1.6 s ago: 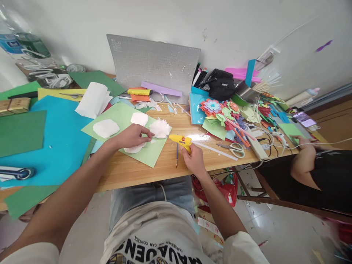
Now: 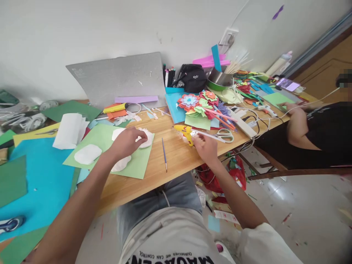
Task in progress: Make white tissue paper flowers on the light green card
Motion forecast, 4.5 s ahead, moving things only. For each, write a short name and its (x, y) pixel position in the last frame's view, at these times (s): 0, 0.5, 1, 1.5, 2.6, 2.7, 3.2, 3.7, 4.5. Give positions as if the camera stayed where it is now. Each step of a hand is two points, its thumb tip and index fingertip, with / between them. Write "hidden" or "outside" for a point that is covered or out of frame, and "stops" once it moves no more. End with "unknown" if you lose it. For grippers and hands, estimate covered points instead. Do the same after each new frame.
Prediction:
thin blue stick tool: (164, 154) (164, 154) (173, 151) (168, 142) (166, 140) (166, 140) (168, 139) (175, 140) (183, 156)
small white tissue petal: (145, 148) (153, 143) (156, 141) (153, 140) hidden hidden hidden hidden hidden
left hand: (144, 139)/(145, 142) (151, 140)/(151, 143) (152, 138)/(153, 141) (150, 139)/(149, 142) (151, 140)/(149, 142) (150, 139)/(149, 141) (148, 139)/(149, 141) (148, 126)/(146, 129) (157, 117)/(157, 119)
right hand: (193, 139)/(196, 136) (165, 165)/(164, 165) (173, 154)/(172, 155) (170, 141)/(171, 143) (168, 140)/(169, 141) (167, 139)/(168, 141) (170, 139)/(170, 140) (178, 141)/(179, 142) (186, 159)/(186, 159)

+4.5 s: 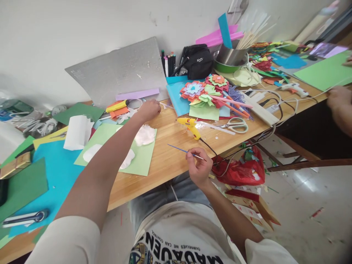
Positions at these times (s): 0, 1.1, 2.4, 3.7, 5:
thin blue stick tool: (186, 152) (174, 145) (161, 141) (163, 133) (172, 148)
left hand: (158, 112)/(159, 113) (154, 138)/(154, 142) (149, 151)/(154, 145) (149, 135)/(148, 137) (150, 140)/(150, 141)
right hand: (189, 154)/(189, 155) (177, 147)/(177, 148) (156, 140)/(154, 144) (160, 141)/(157, 139) (176, 151)/(170, 148)

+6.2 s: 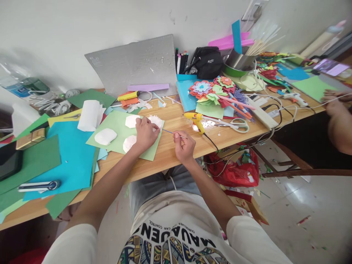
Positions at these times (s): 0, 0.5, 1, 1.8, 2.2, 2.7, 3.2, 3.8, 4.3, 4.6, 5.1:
thin blue stick tool: (174, 133) (174, 132) (173, 130) (169, 122) (169, 120) (184, 131) (186, 135) (186, 135) (187, 135) (186, 135) (176, 133)
left hand: (159, 128)/(158, 129) (159, 128)/(157, 129) (158, 127)/(156, 130) (159, 125)/(157, 126) (158, 125)/(157, 126) (157, 118)/(155, 120) (165, 103)/(164, 101) (166, 105)/(163, 103) (159, 106)/(157, 108) (152, 124)/(150, 124) (154, 125)/(154, 125)
right hand: (178, 135)/(172, 135) (177, 133)/(172, 134) (175, 131)/(170, 132) (167, 119)/(168, 126) (166, 116)/(169, 125) (187, 128)/(182, 131) (189, 135)/(184, 136) (189, 136)/(184, 136) (190, 136)/(185, 137) (190, 135)/(185, 136) (179, 134)/(174, 134)

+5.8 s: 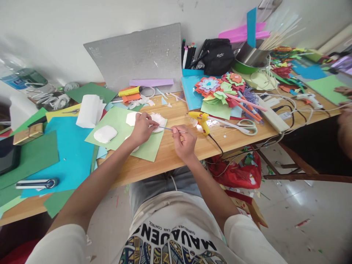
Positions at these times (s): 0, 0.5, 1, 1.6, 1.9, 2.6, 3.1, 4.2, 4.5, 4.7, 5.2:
thin blue stick tool: (173, 130) (169, 127) (164, 124) (170, 128) (171, 128) (191, 135) (192, 140) (193, 141) (192, 142) stops
left hand: (156, 126)/(159, 125) (150, 124)/(154, 122) (148, 137)/(146, 124) (151, 133)/(151, 124) (158, 126)/(159, 129) (152, 125)/(158, 125) (162, 103)/(162, 104) (170, 106)/(171, 107) (165, 99)/(164, 102) (149, 112)/(150, 114) (146, 123)/(146, 123)
right hand: (176, 130)/(171, 132) (170, 125)/(168, 129) (165, 122)/(163, 127) (173, 127)/(169, 129) (174, 127)/(170, 128) (195, 135)/(189, 136) (197, 140)/(190, 142) stops

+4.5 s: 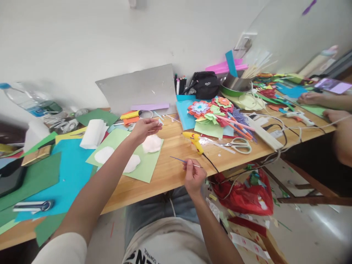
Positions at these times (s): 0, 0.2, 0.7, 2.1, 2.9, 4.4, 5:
thin blue stick tool: (185, 161) (185, 162) (183, 162) (157, 147) (149, 136) (183, 155) (209, 170)
left hand: (160, 122)/(159, 124) (146, 133)/(147, 135) (143, 144)/(143, 143) (147, 152)/(145, 140) (148, 148)/(149, 142) (158, 150)/(159, 153) (178, 166)/(180, 167)
right hand: (190, 161)/(184, 163) (190, 162)/(184, 162) (189, 161)/(184, 163) (156, 146)/(155, 148) (147, 138)/(148, 141) (189, 151)/(183, 154) (219, 172)/(211, 170)

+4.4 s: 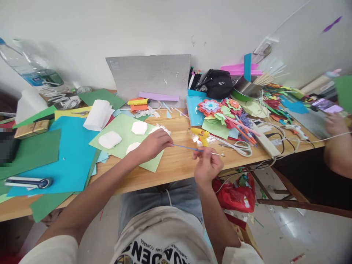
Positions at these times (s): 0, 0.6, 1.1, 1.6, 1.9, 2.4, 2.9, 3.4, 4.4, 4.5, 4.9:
thin blue stick tool: (197, 150) (220, 167) (198, 158) (199, 158) (199, 158) (176, 149) (170, 147) (165, 142) (157, 136) (156, 137) (178, 142)
left hand: (171, 142)/(169, 145) (187, 160)/(188, 161) (179, 114)/(180, 114) unknown
right hand: (204, 146)/(196, 149) (231, 169)/(221, 167) (204, 160)/(197, 160) (204, 159)/(196, 160) (204, 158)/(197, 159) (180, 151)/(174, 151) (173, 149)/(168, 149) (167, 143)/(163, 144) (154, 135)/(155, 140) (154, 136)/(154, 141) (180, 142)/(175, 143)

